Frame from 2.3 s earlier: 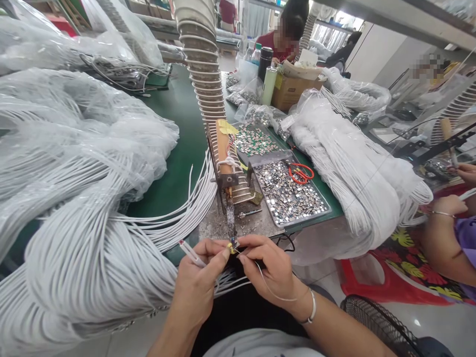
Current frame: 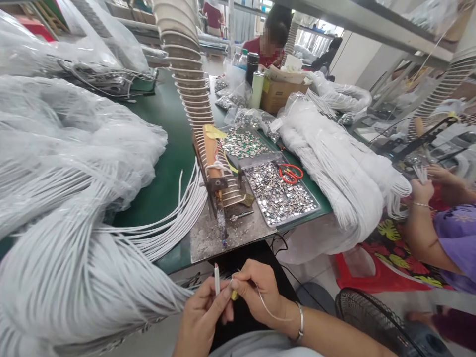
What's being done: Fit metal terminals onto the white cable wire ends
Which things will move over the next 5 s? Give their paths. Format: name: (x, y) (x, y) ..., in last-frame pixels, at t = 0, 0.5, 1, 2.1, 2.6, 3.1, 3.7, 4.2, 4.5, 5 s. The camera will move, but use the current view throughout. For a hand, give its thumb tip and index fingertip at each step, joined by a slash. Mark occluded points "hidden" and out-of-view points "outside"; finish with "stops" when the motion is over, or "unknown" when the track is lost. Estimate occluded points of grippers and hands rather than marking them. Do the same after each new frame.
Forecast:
bunch of white cable ends: (217, 282) (210, 283) (203, 284) (202, 300) (193, 299) (192, 278) (189, 269) (189, 269) (191, 264) (190, 262)
thin solder wire: (266, 309) (306, 215) (302, 207) (266, 309) (276, 308) (261, 297) (258, 290) (258, 290) (259, 290) (259, 285)
small metal terminal: hidden hidden (282, 188) (230, 294) (229, 284) (228, 258) (227, 250) (226, 253) (226, 253) (225, 248)
right hand: (233, 286)/(232, 293) (281, 196)/(281, 200) (282, 193)/(279, 194) (233, 296)/(231, 294) (248, 281)/(234, 266) (239, 270)/(236, 279) (236, 259)/(233, 267) (236, 264)/(233, 272) (236, 264)/(232, 270) (234, 257)/(230, 264)

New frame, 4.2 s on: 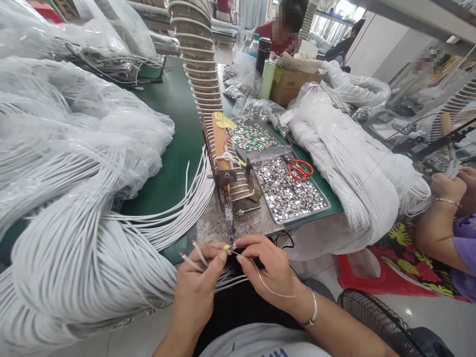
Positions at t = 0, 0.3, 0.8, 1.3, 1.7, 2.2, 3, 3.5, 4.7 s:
bunch of white cable ends: (196, 260) (199, 255) (198, 254) (196, 255) (197, 256) (196, 254) (195, 256) (197, 256) (191, 295)
thin solder wire: (266, 287) (267, 287) (267, 282) (267, 280) (267, 279) (267, 278) (266, 278) (265, 279) (294, 294)
small metal terminal: (234, 247) (234, 248) (234, 242) (234, 241) (235, 241) (236, 240) (235, 241) (234, 243) (263, 287)
left hand: (224, 252)/(220, 262) (229, 251)/(222, 260) (229, 247)/(224, 253) (230, 249)/(223, 255) (230, 247)/(224, 256) (228, 247)/(222, 257) (226, 247)/(222, 256) (227, 250)/(222, 259) (209, 287)/(217, 280)
right hand: (243, 259)/(241, 266) (243, 259)/(240, 265) (242, 252)/(239, 259) (241, 250)/(238, 258) (241, 250)/(239, 257) (242, 251)/(239, 257) (240, 249)/(236, 255) (239, 253)/(236, 259) (272, 277)/(271, 282)

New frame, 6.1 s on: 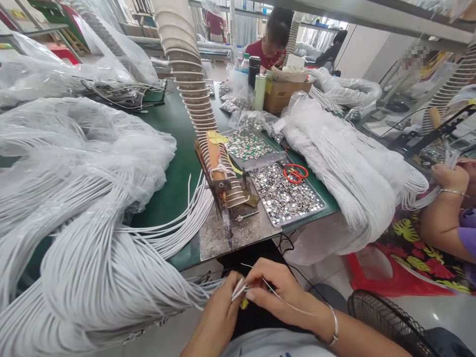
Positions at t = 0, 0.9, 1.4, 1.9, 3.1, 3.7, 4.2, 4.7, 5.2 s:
bunch of white cable ends: (238, 291) (235, 277) hidden hidden (209, 284) (208, 267) (206, 265) (205, 267) (207, 261)
thin solder wire: (280, 298) (279, 290) (318, 216) (317, 238) (281, 304) (267, 290) (268, 288) (267, 292) (266, 285)
small metal terminal: hidden hidden hidden (280, 218) (236, 271) (234, 251) (232, 248) (231, 253) (232, 248)
right hand: (248, 294)/(245, 293) (248, 276)/(248, 282) (289, 194)/(288, 199) (281, 216)/(279, 221) (254, 275)/(243, 263) (247, 265)/(244, 273) (245, 261)/(242, 268) (245, 268)/(242, 273) (244, 261)/(241, 267)

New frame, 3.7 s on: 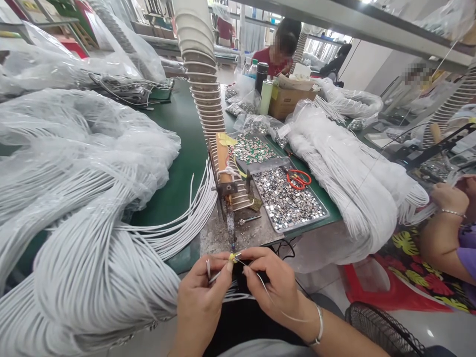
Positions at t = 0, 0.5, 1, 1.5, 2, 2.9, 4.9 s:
bunch of white cable ends: (209, 271) (207, 268) (206, 270) (208, 264) (205, 264) (214, 280) (227, 281)
thin solder wire: (271, 298) (272, 296) (270, 300) (270, 292) (269, 289) (292, 302) (312, 260)
small metal terminal: (238, 255) (236, 252) (234, 257) (235, 252) (236, 250) (257, 274) (276, 281)
left hand: (230, 263)/(230, 273) (229, 259)/(228, 269) (225, 263)/(225, 271) (226, 258)/(224, 267) (226, 256)/(223, 266) (230, 277)/(234, 273) (241, 275)/(238, 280)
right hand: (250, 271)/(247, 279) (249, 266)/(246, 274) (247, 273)/(244, 279) (247, 266)/(244, 272) (246, 264)/(243, 271) (262, 270)/(261, 279) (274, 244)/(269, 245)

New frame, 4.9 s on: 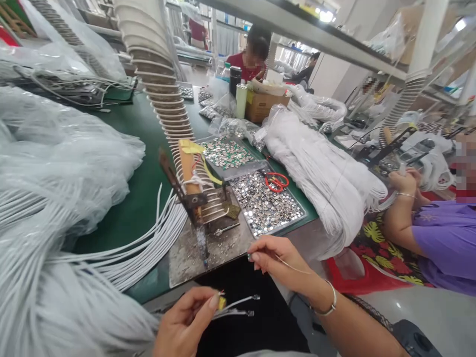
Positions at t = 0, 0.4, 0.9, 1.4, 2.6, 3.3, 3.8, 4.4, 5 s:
bunch of white cable ends: (202, 306) (198, 329) (196, 334) (196, 333) (183, 304) (183, 302) (184, 300) (183, 295) (177, 310)
thin solder wire: (292, 267) (269, 313) (268, 313) (269, 311) (248, 315) (248, 316) (247, 312) (246, 308) (250, 324)
small metal terminal: (251, 257) (225, 308) (225, 313) (225, 313) (212, 273) (210, 277) (209, 271) (209, 270) (208, 283)
left hand: (218, 296)/(216, 302) (217, 312)/(217, 326) (216, 314)/(215, 331) (218, 314)/(215, 331) (204, 281)/(204, 293) (202, 283)/(198, 298) (203, 275)/(198, 290) (201, 277)/(197, 289) (197, 293)/(193, 308)
right hand: (253, 256)/(248, 257) (227, 308)/(221, 311) (227, 313)/(223, 317) (228, 313)/(223, 317) (222, 284)/(220, 293) (222, 289)/(218, 296) (220, 281)/(215, 288) (218, 279)/(214, 286) (222, 295)/(219, 302)

